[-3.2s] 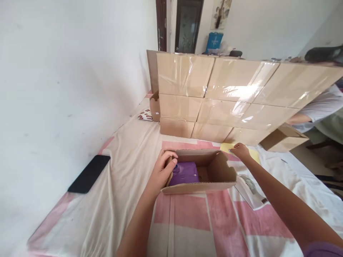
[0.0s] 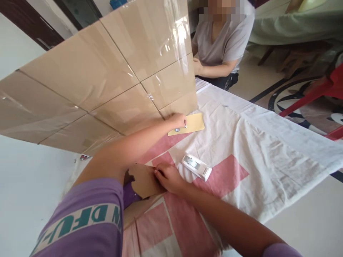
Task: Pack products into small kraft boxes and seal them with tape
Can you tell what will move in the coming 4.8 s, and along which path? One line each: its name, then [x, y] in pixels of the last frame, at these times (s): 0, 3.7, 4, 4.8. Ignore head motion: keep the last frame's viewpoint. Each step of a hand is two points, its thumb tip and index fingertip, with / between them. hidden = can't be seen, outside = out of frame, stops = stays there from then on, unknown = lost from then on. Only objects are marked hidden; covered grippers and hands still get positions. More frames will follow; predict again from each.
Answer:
small kraft box: [142, 189] hidden [128, 201] [115, 207]
left hand: [188, 126]/[185, 126] [96, 131]/[98, 134] [172, 130]/[175, 130] [70, 180]/[74, 177]

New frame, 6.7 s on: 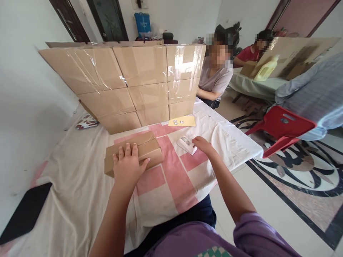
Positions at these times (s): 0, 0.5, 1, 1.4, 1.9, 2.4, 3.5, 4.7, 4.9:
strip of clear tape: hidden hidden hidden hidden [198, 153] [145, 142] [143, 144] [143, 143] [145, 141]
left hand: [145, 158]/[134, 145] [145, 159]/[134, 147] [145, 159]/[134, 146] [145, 160]/[135, 147] [145, 160]/[135, 147] [133, 151]/[135, 145] [131, 144]/[140, 138] stops
right hand: [193, 141]/[193, 145] [191, 143]/[195, 143] [194, 145]/[197, 146] [195, 149]/[196, 151] [196, 148]/[198, 152] [148, 143]/[150, 145] [145, 142]/[147, 144] [143, 141]/[151, 134] [145, 137]/[152, 135]

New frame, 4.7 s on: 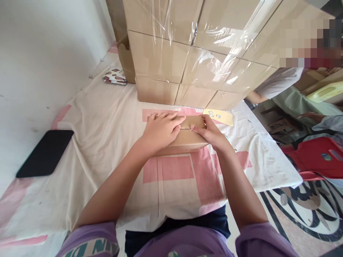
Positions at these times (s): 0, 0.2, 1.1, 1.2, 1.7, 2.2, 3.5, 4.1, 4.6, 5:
small white label sticker: [218, 116] [218, 116] [219, 118] [219, 117] [209, 122] [214, 126] [203, 138] stops
left hand: [178, 124]/[185, 118] [179, 123]/[186, 120] [170, 114]/[174, 112] [174, 116]/[178, 114] [177, 127]/[177, 119] [177, 123]/[177, 117] [172, 128]/[175, 118] stops
right hand: [190, 126]/[196, 120] [193, 121]/[197, 122] [219, 119]/[218, 118] [219, 118]/[219, 117] [210, 123]/[211, 123] [215, 125]/[213, 125] [205, 141]/[199, 141] [205, 145]/[198, 137] [204, 147]/[198, 140] [203, 147]/[196, 136]

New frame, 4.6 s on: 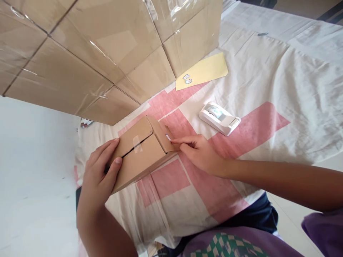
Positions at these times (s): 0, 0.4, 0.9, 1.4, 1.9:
left hand: [119, 157]/[119, 139] [116, 158]/[118, 139] [119, 160]/[123, 142] [120, 160]/[122, 141] [156, 164]/[146, 142]
right hand: [180, 146]/[168, 141] [180, 146]/[165, 136] [182, 144]/[167, 137] [174, 148]/[165, 134] [168, 161]/[159, 122]

